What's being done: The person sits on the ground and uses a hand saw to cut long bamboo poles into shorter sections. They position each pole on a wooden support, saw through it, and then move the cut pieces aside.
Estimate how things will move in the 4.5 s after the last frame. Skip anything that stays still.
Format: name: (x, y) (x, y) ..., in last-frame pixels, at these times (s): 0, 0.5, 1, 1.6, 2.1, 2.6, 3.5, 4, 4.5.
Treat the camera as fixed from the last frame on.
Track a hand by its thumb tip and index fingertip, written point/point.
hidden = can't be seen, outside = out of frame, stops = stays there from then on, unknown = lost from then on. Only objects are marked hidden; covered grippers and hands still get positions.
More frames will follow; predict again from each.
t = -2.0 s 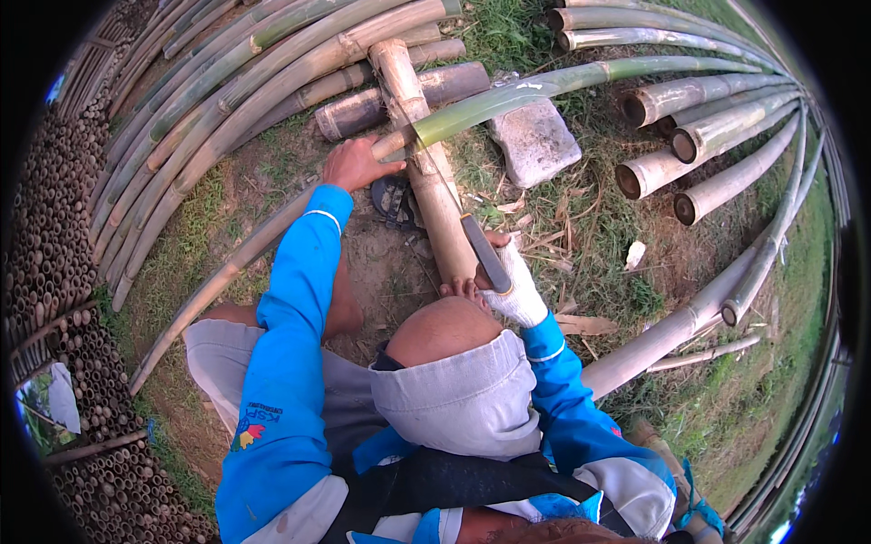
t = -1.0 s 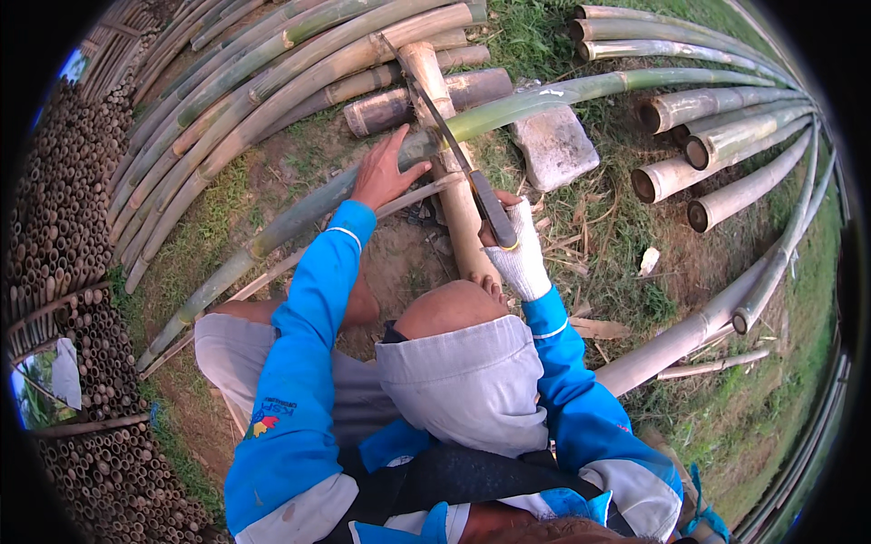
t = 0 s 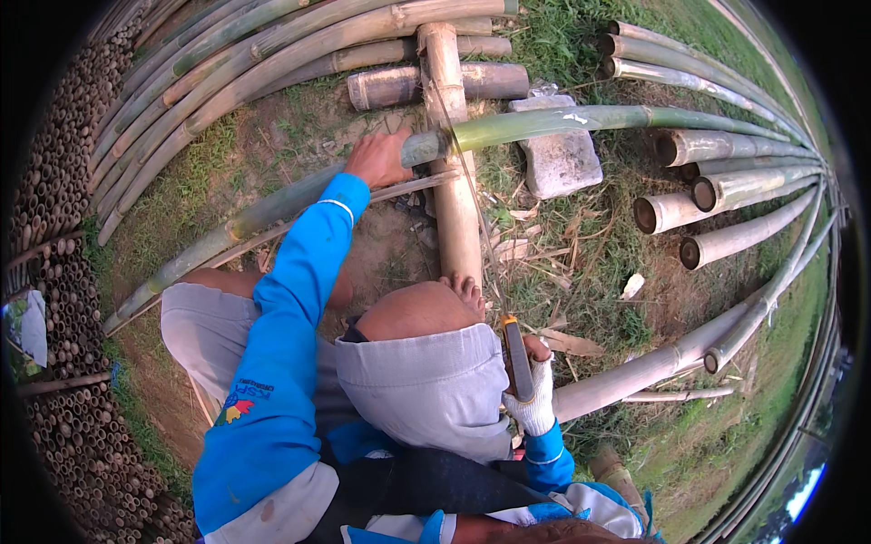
hand saw with yellow and black handle: (493, 272) (490, 253) (477, 192) (464, 201) (454, 157) (466, 150) (477, 167) (496, 264) (486, 225)
grey-green bamboo pole section: (259, 218) (259, 219) (276, 203) (289, 202) (267, 209) (273, 202) (265, 210) (256, 221) (267, 210)
long green bamboo pole: (619, 117) (616, 118) (632, 122) (613, 117) (611, 108) (623, 112) (603, 123) (610, 116) (618, 118)
right hand: (497, 352)/(518, 320) (498, 330)/(518, 298) (482, 286)/(497, 249) (467, 293)/(484, 254) (462, 249)/(481, 208) (479, 254)/(495, 214) (518, 309)/(528, 283) (519, 345)/(529, 323) (503, 312)/(508, 292)

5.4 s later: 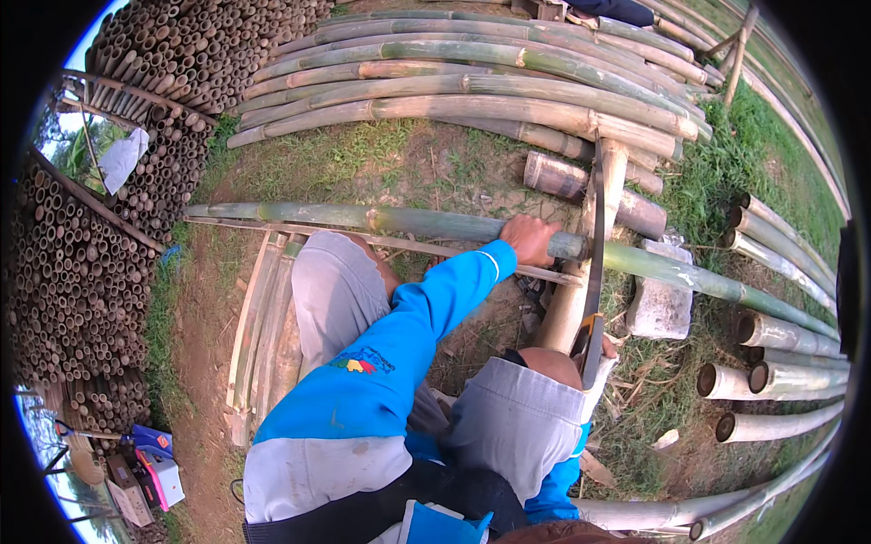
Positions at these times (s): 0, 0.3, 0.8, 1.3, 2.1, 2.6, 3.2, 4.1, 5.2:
hand saw with yellow and black handle: (595, 279) (581, 329) (577, 324) (582, 283) (569, 361) (567, 379) (567, 373) (584, 287) (584, 276)
right hand: (573, 366)/(586, 351) (551, 429)/(564, 415) (560, 409)/(570, 394) (555, 375)/(578, 352) (553, 439)/(563, 426) (535, 458)/(561, 441) (532, 455)/(564, 438) (560, 366)/(586, 345) (561, 351)/(580, 336)

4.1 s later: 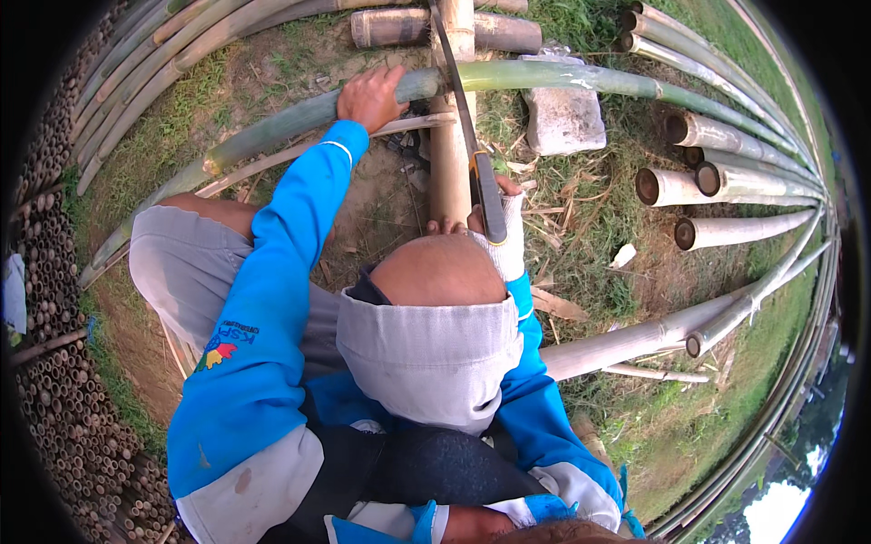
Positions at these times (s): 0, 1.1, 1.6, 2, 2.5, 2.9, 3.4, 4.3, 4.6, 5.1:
hand saw with yellow and black handle: (465, 122) (462, 111) (464, 127) (479, 220) (474, 224) (466, 160) (458, 123) (465, 181) (467, 168) (462, 146)
right hand: (471, 217)/(492, 184) (467, 200)/(483, 176) (462, 213)/(482, 183) (486, 307)/(504, 283) (482, 311)/(501, 285) (467, 255)/(488, 223) (464, 219)/(485, 185) (473, 277)/(487, 247) (474, 259)/(497, 227) (463, 239)/(484, 202)

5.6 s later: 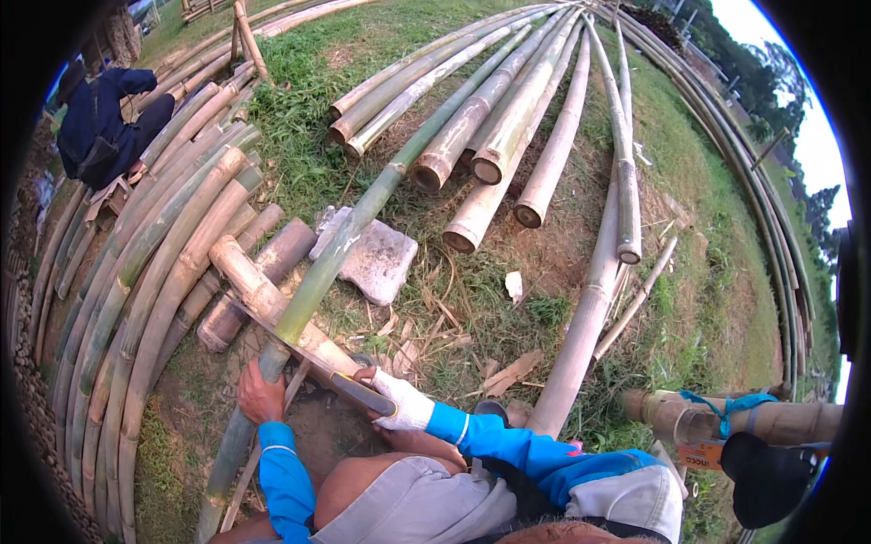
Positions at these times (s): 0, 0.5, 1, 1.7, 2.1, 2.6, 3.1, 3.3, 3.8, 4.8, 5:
hand saw with yellow and black handle: (313, 362) (310, 359) (345, 373) (306, 355) (358, 379) (380, 383) (377, 394) (330, 362) (376, 387) (437, 323) (430, 338)
grey-green bamboo pole section: (234, 446) (235, 445) (229, 460) (224, 471) (227, 473) (227, 475) (225, 476) (224, 467) (225, 464) (247, 500) (247, 494)
long green bamboo pole: (385, 184) (385, 191) (377, 196) (351, 227) (357, 220) (360, 212) (362, 209) (367, 212) (382, 255) stops
left hand: (278, 375)/(256, 361) (279, 375)/(257, 361) (283, 371)/(261, 357) (281, 373)/(259, 358) (284, 372)/(261, 355) (284, 373)/(261, 358) (282, 374)/(259, 359) (285, 371)/(263, 355) (276, 369)/(255, 353) (316, 409)/(294, 387) (325, 408)/(302, 378)
right hand: (371, 415)/(356, 381) (367, 415)/(356, 381) (409, 422)/(394, 388) (361, 399)/(347, 367) (424, 427)/(409, 398) (458, 439)/(447, 408) (458, 446)/(443, 414) (388, 405)/(373, 374) (442, 437)/(432, 414) (452, 413)/(442, 389) (360, 376)/(358, 349)

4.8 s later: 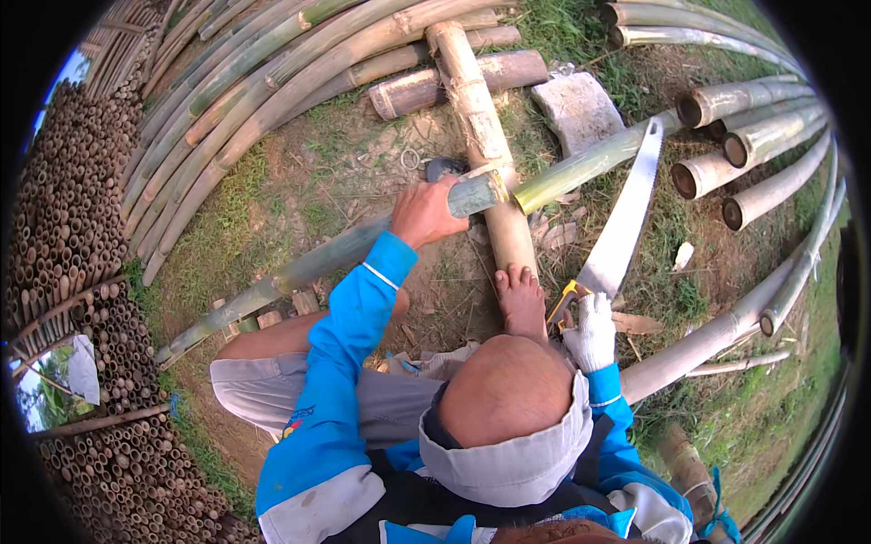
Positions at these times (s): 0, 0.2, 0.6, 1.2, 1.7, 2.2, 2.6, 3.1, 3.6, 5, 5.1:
grey-green bamboo pole section: (313, 265) (318, 259) (343, 252) (308, 266) (300, 221) (309, 100) (316, 48) outside stops
long green bamboo pole: (626, 143) (626, 143) (626, 143) (626, 143) (626, 143) (626, 143) (626, 143) (626, 143) (664, 137) (520, 114) (504, 112)
thin bamboo measuring strip: (329, 246) (329, 246) (329, 246) (329, 246) (329, 246) (329, 246) (329, 246) (329, 246) (377, 232) (353, 270) (353, 270)
left hand: (464, 219)/(455, 186) (473, 224)/(468, 184) (359, 216)/(358, 190) (223, 294)/(241, 280) (230, 223)/(243, 217) (230, 116)/(236, 110) (266, 145)/(268, 135) (336, 204)/(331, 188) (407, 236)/(400, 211) (246, 225)/(248, 226) (232, 241)/(232, 240)
right hand: (568, 316)/(581, 288) (532, 219)/(543, 196) (497, 172)/(498, 160) (642, 123)/(633, 112) (670, 133)/(658, 134) (667, 157)/(654, 155) (617, 8)/(607, 10) (542, 22)/(544, 8) (639, 166)/(633, 169) (541, 136)/(530, 137) (554, 134)/(545, 134)

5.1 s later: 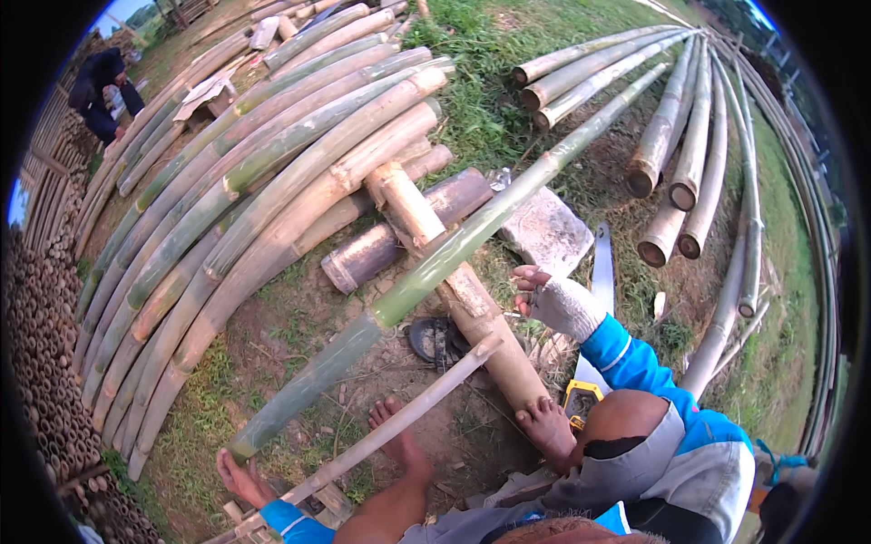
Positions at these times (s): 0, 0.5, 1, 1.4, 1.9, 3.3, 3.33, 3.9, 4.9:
long green bamboo pole: (456, 248) (480, 235) (439, 249) (363, 339) (372, 325) (356, 331) (365, 327) (387, 313) (387, 313)
thin bamboo measuring strip: (365, 447) (365, 447) (365, 447) (323, 456) (315, 459) (302, 407) (307, 400) (342, 361) (389, 389)
left hand: (223, 454)/(220, 449) (377, 350)/(355, 309) (265, 419)/(246, 395) (255, 423)/(230, 405) (348, 381)/(330, 350) (264, 423)/(261, 432) (267, 419)/(263, 428) (284, 414)/(283, 420) (297, 440)/(299, 438)
right hand: (531, 273)/(520, 273) (512, 305)/(502, 291) (512, 335)/(510, 314) (497, 382)/(466, 362) (463, 383)/(432, 374) (544, 234)/(515, 214) (548, 233)/(516, 214) (519, 240)/(487, 224) (551, 254)/(522, 234)

